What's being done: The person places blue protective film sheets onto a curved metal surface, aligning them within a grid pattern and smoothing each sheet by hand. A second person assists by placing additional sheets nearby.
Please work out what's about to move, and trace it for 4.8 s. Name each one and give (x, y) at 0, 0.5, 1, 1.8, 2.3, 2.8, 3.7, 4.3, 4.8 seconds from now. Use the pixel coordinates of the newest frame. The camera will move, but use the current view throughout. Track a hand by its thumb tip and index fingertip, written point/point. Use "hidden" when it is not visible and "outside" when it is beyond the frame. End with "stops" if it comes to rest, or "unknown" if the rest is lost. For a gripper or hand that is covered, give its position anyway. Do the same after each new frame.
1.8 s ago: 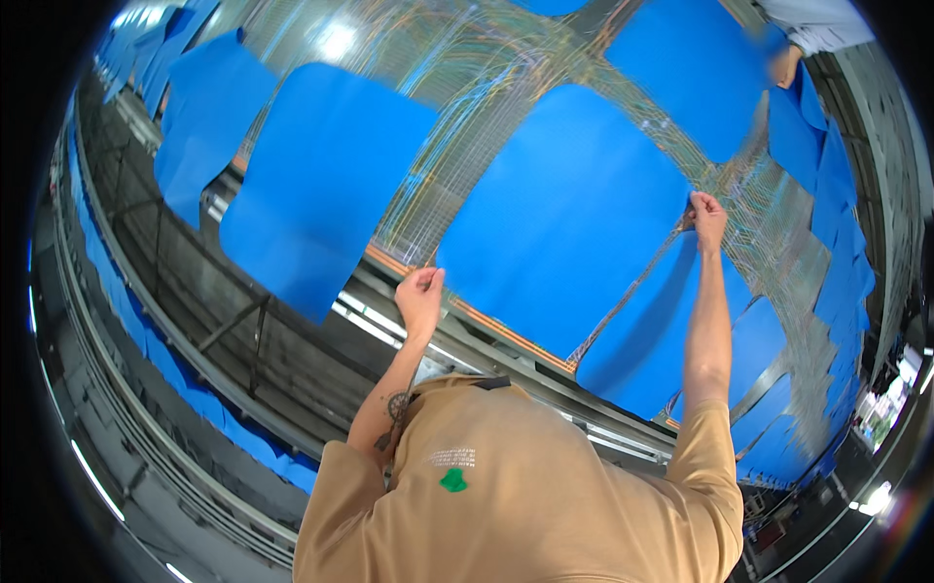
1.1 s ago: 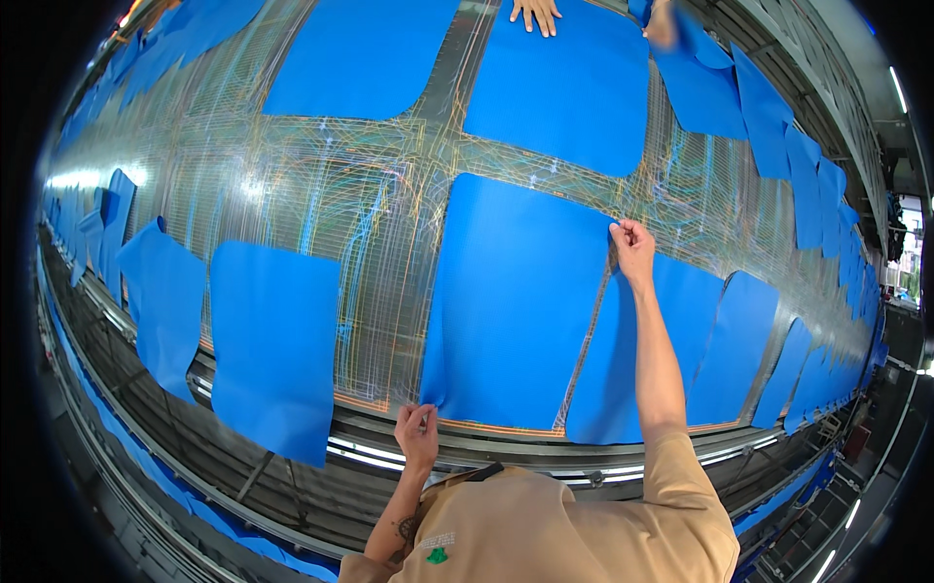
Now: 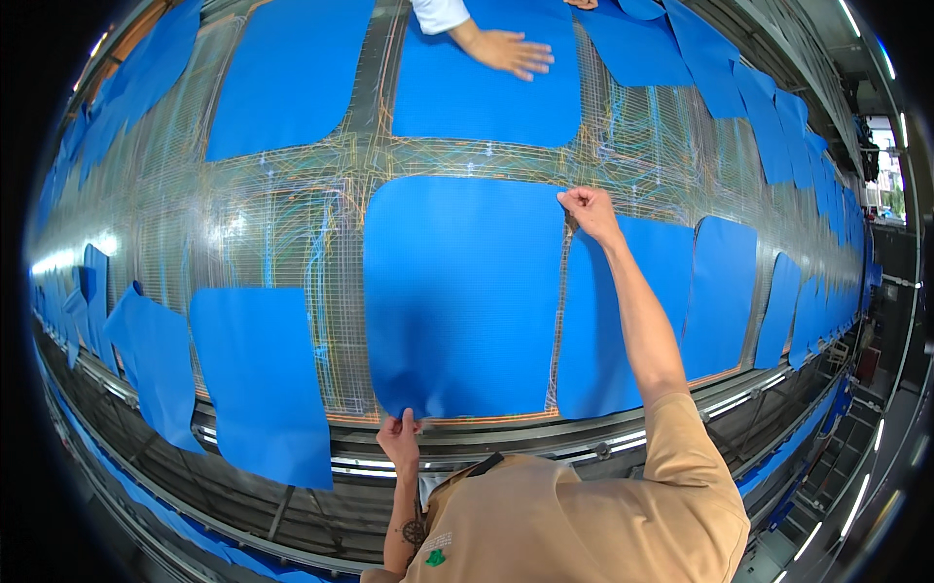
left hand: (406, 410)/(411, 417) (403, 410)/(408, 420) (405, 409)/(409, 420) (405, 409)/(409, 419) (407, 410)/(409, 420) (394, 410)/(398, 412) (392, 409)/(396, 410) (430, 402)/(426, 395) (440, 215)/(435, 179)
right hand: (559, 196)/(566, 206) (556, 197)/(564, 205) (556, 195)/(562, 203) (556, 198)/(562, 201) (556, 197)/(561, 200) (558, 195)/(563, 196) (557, 191)/(564, 191) (523, 265)/(525, 242) (462, 213)/(462, 172)

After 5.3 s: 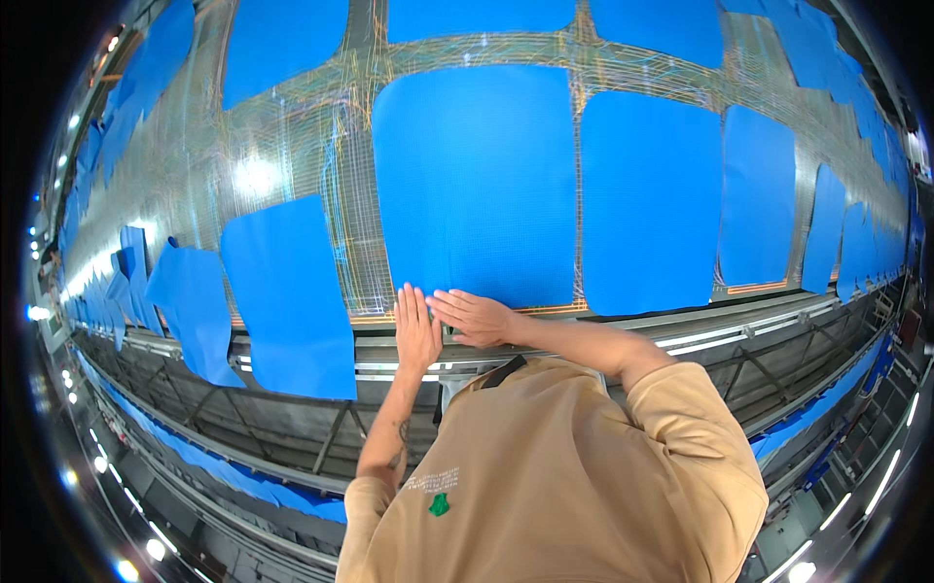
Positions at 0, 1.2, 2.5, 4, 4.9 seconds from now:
left hand: (435, 316)/(416, 288) (403, 287)/(399, 290) (395, 274)/(387, 285) (343, 298)/(341, 290) (466, 294)/(428, 282)
right hand: (453, 332)/(434, 305) (483, 254)/(479, 222) (484, 253)/(479, 224) (392, 204)/(394, 157) (694, 282)/(714, 282)

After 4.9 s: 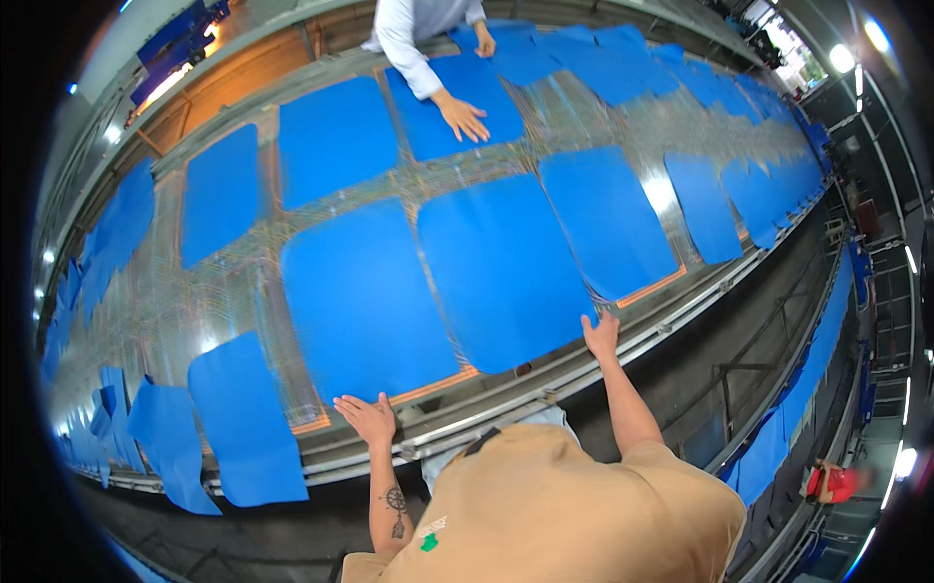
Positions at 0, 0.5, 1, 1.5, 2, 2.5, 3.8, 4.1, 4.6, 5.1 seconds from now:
blue film sheet: (502, 271) (509, 267) (523, 262) (512, 289) (543, 257) (495, 253) (500, 244) (496, 245) stops
left hand: (382, 395)/(349, 391) (474, 355)/(474, 367) (482, 341)/(491, 353) (513, 387)/(519, 397) (530, 374)/(530, 375) (481, 356)/(477, 355) (470, 356)/(477, 364) (465, 356)/(472, 365) stops
right hand: (585, 319)/(607, 310) (572, 320)/(578, 324) (597, 291)/(600, 302) (548, 220)/(542, 237) (598, 203)/(603, 206) (524, 179)/(528, 183) (530, 169)/(531, 168) stops

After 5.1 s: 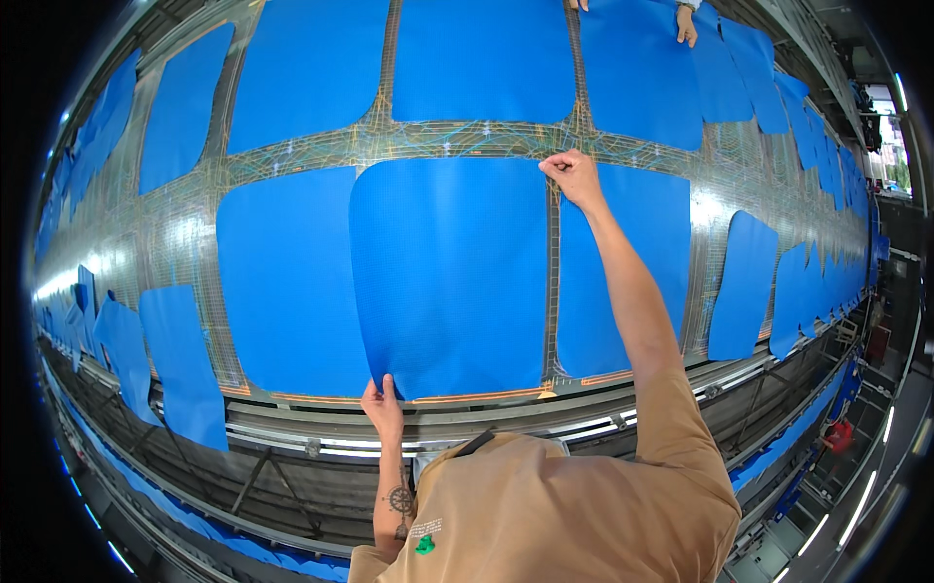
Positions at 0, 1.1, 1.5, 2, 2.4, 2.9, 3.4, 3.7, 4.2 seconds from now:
left hand: (387, 376)/(393, 382) (378, 376)/(382, 385) (376, 379)/(379, 380) (374, 384)/(374, 383) (373, 384)/(375, 386) (372, 383)/(376, 385) (368, 382)/(370, 383) (366, 381)/(368, 383) (375, 383)/(370, 379)
right hand: (542, 166)/(547, 165) (539, 165)/(545, 164) (541, 166)/(546, 165) (539, 166)/(543, 163) (537, 164)/(543, 162) (537, 165)/(542, 164) (509, 158)/(511, 157) (522, 162)/(525, 163) (534, 159)/(536, 159)

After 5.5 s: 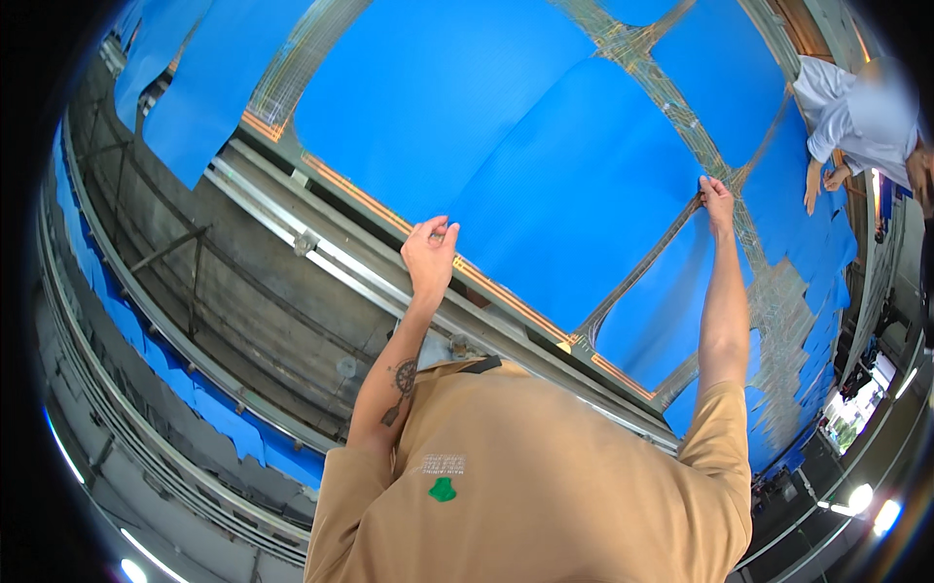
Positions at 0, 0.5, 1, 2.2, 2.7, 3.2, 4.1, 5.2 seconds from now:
blue film sheet: (572, 194) (581, 193) (575, 191) (584, 195) (580, 193) (576, 196) (559, 199) (590, 204)
left hand: (455, 226)/(445, 219) (467, 232)/(462, 227) (444, 217)/(438, 221) (494, 187)/(490, 180) (479, 186)/(474, 180) (441, 227)/(435, 231) (438, 230)/(429, 236) (613, 129)/(620, 107)
right hand: (702, 177)/(701, 181) (701, 181)/(700, 183) (698, 183)/(697, 187) (696, 187)/(696, 194) (700, 190)/(699, 197) (696, 185)/(695, 189) (599, 132)/(622, 97) (628, 170)/(650, 141)

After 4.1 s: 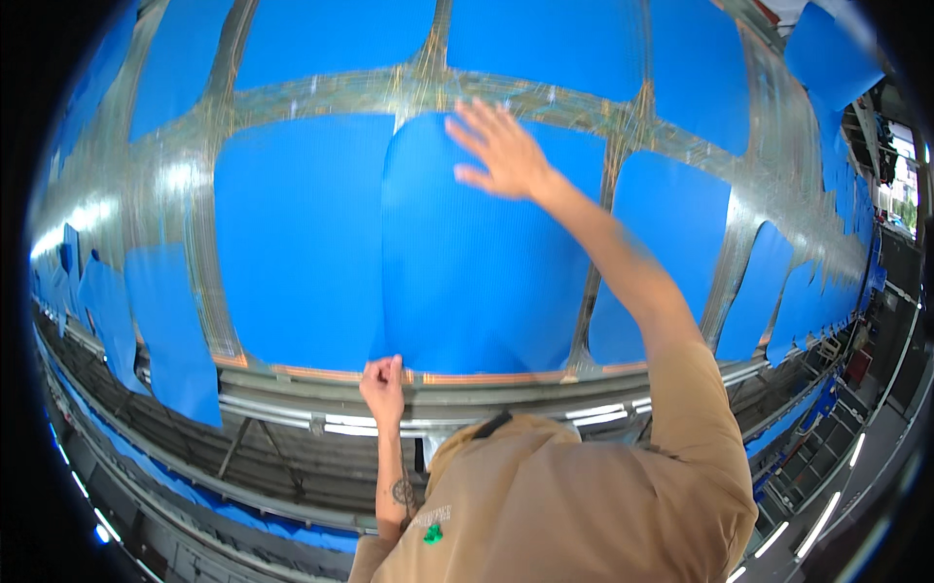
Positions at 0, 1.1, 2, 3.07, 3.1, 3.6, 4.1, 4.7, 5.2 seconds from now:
blue film sheet: (487, 248) (499, 265) stops
left hand: (398, 359)/(396, 366) (467, 180)/(457, 153) (448, 368)/(427, 345) (503, 387)/(490, 365) (501, 385)/(489, 364) (457, 380)/(449, 356) (667, 360)/(659, 344) (706, 338)/(695, 340) (703, 331)/(698, 337)
right hand: (459, 191)/(454, 138) (516, 197)/(515, 153) (438, 388)/(435, 353) (589, 292)/(600, 260) (591, 279)/(603, 246) (596, 354)/(592, 323) (749, 324)/(759, 319) (748, 321)/(743, 322) (778, 256)/(772, 258)

